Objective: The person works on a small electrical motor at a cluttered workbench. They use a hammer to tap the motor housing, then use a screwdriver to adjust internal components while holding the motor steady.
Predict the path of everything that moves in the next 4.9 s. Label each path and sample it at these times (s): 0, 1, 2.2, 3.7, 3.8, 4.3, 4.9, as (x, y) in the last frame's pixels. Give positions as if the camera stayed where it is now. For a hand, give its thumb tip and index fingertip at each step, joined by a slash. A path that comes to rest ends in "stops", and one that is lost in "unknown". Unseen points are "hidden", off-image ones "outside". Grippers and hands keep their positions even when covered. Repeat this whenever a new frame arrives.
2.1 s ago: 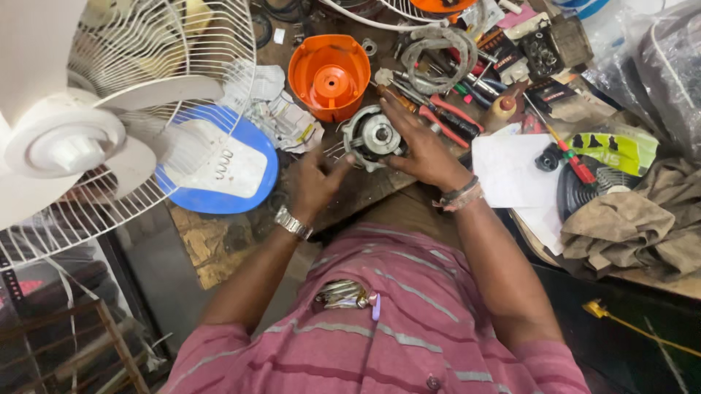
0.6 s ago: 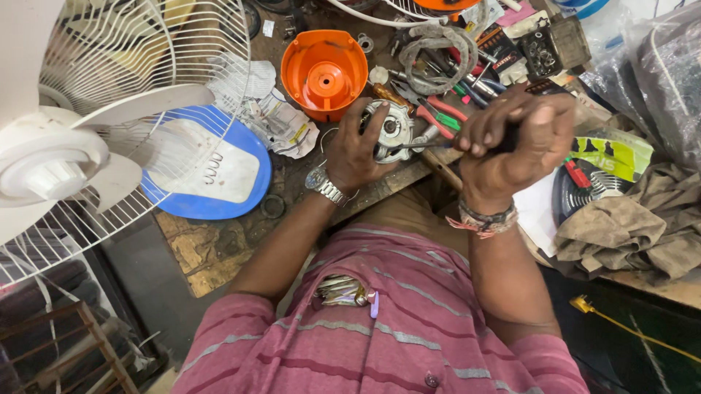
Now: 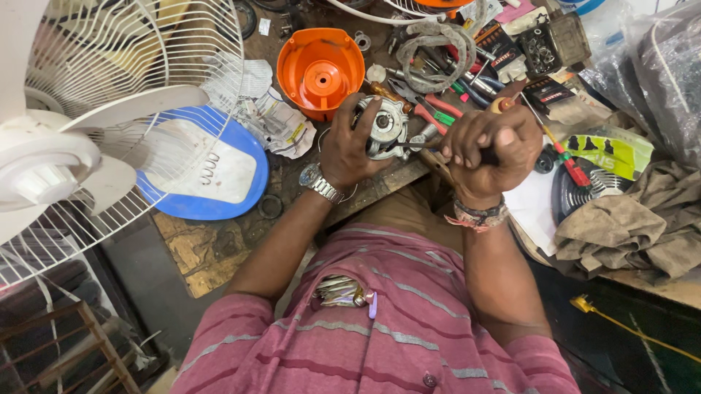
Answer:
grey metal electric motor: (383, 127) (381, 131) (373, 130) (387, 150) (392, 154) stops
black-handled screwdriver: (460, 148) (438, 133) (438, 124) (449, 139) (449, 135) (478, 135) (450, 115)
left hand: (394, 160)/(377, 99) (395, 161)/(378, 100) (383, 163)/(367, 102) (384, 183)/(365, 113) (389, 183)/(375, 114) (393, 182)/(371, 115) (394, 176)/(374, 117)
right hand: (515, 131)/(493, 141) (432, 155)/(414, 152) (441, 145)/(421, 148) (475, 139)/(461, 132) (469, 134)/(456, 129) (543, 129)/(516, 124) (486, 96)/(466, 100)

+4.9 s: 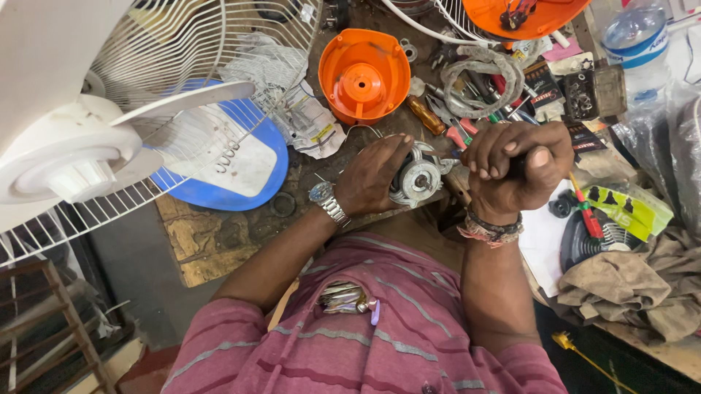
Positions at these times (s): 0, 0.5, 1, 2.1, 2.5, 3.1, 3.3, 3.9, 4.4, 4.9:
grey metal electric motor: (418, 176) (418, 176) (419, 176) (420, 171) (420, 172) (430, 167) (435, 163) (433, 150) stops
black-handled screwdriver: (502, 164) (510, 153) (515, 147) (496, 137) (502, 148) (520, 167) (535, 159) (507, 103) (494, 86) (493, 85)
left hand: (412, 198)/(407, 138) (408, 194)/(409, 135) (401, 185)/(410, 135) (404, 200)/(413, 132) (405, 201)/(413, 129) (415, 197)/(424, 127) (417, 192)/(429, 126) (423, 184)/(421, 114) (425, 183)/(418, 111) (426, 183)/(418, 109)
right hand: (549, 157)/(521, 151) (570, 134)/(524, 137) (578, 127)/(529, 134) (539, 122)/(505, 123) (539, 125)/(523, 122) (628, 172)/(564, 165) (651, 158)/(578, 151) (606, 47)/(537, 76) (581, 3)/(536, 41) (563, 4)/(531, 37)

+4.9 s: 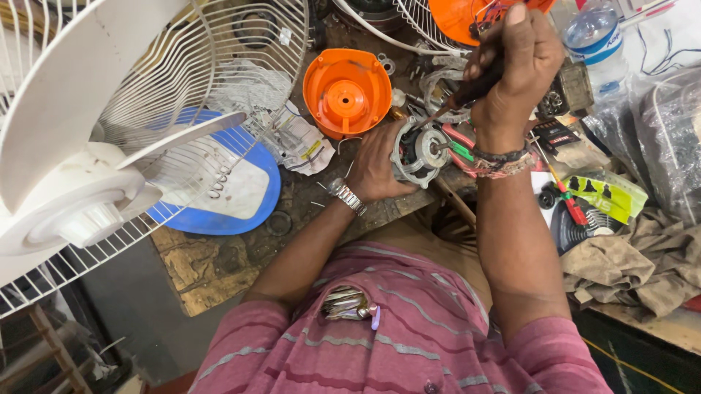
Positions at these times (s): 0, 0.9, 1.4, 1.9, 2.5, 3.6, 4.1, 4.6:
grey metal electric motor: (422, 151) (419, 154) (420, 153) (418, 152) (418, 152) (420, 157) (423, 171) (408, 175)
black-handled screwdriver: (471, 90) (464, 99) (469, 96) (482, 92) (478, 78) (549, 129) (574, 193) (471, 143)
left hand: (417, 185)/(403, 117) (413, 186)/(402, 121) (415, 186)/(403, 122) (413, 185)/(401, 119) (412, 188)/(401, 121) (414, 190)/(409, 124) (409, 200)/(412, 137) (400, 203)/(395, 141)
right hand: (525, 15)/(501, 45) (511, 49)/(492, 65) (526, 44)/(499, 62) (523, 51)/(491, 68) (510, 44)/(492, 60) (524, 112)/(540, 107) (536, 165)/(558, 155) (456, 147)/(467, 123)

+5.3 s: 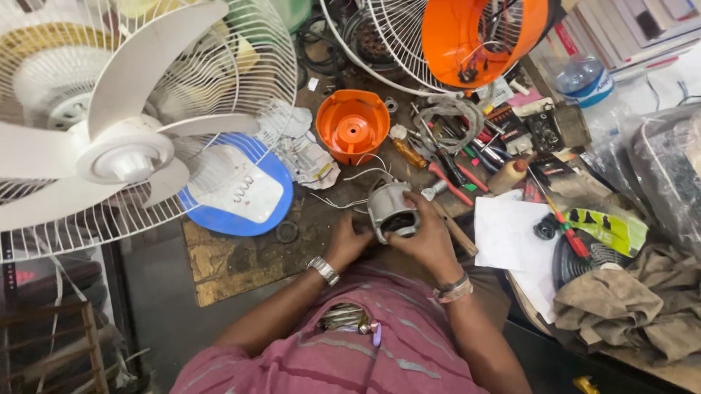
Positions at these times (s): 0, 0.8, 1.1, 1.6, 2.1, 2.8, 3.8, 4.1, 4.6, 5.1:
grey metal electric motor: (392, 210) (406, 165) (410, 165) (410, 163) (407, 165) (384, 163) (384, 175) (380, 151) (402, 161) (402, 162)
wooden-handled hammer: (451, 222) (451, 222) (451, 222) (451, 222) (451, 222) (439, 210) (435, 197) (434, 226) (463, 235) (463, 235)
left hand: (376, 231)/(363, 214) (385, 163)/(396, 141) (396, 177)/(406, 141) (397, 174)/(408, 140) (390, 169)/(401, 141) (366, 156)/(371, 139) (366, 159)/(372, 148) (356, 146)/(368, 135) (375, 157)/(392, 135) (376, 159)/(396, 131)
right hand: (388, 237)/(407, 196) (444, 192)/(426, 174) (435, 202)/(426, 178) (436, 204)/(428, 173) (439, 192)/(420, 174) (439, 226)/(449, 205) (433, 207)/(440, 181) (439, 244)/(439, 214) (429, 190)/(417, 171) (422, 198)/(420, 171)

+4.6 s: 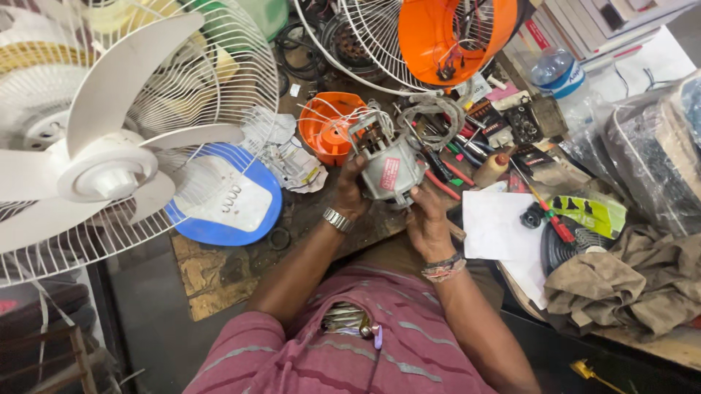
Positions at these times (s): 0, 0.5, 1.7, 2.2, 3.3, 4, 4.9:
left hand: (360, 159)/(376, 137) (362, 161)/(379, 132) (360, 163)/(379, 135) (359, 162)/(379, 138) (370, 170)/(387, 137) stops
right hand: (415, 188)/(403, 170) (409, 196)/(406, 170) (426, 189)/(409, 171) (415, 192)/(413, 168) (433, 191)/(418, 169) (428, 198)/(420, 176) (426, 195)/(417, 173)

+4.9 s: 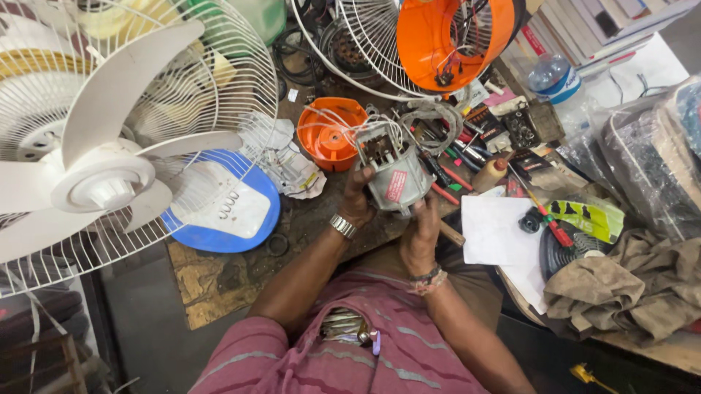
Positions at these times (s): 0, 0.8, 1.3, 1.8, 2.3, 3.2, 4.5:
grey metal electric motor: (392, 170) (393, 168) (398, 179) (400, 173) (384, 168) (347, 125) (362, 147)
orange plastic motor cover: (331, 132) (331, 132) (331, 132) (331, 132) (331, 132) (310, 123) (374, 189)
left hand: (366, 172)/(383, 145) (367, 166)/(385, 142) (381, 181)/(390, 144) (400, 180)/(389, 146) (387, 180)/(369, 139) (378, 146)/(317, 108) (377, 166)/(340, 134)
right hand: (425, 199)/(415, 176) (421, 199)/(422, 173) (432, 205)/(419, 183) (423, 207)/(415, 185) (407, 205)/(412, 184) (363, 166)/(370, 159) (400, 197)/(393, 184)

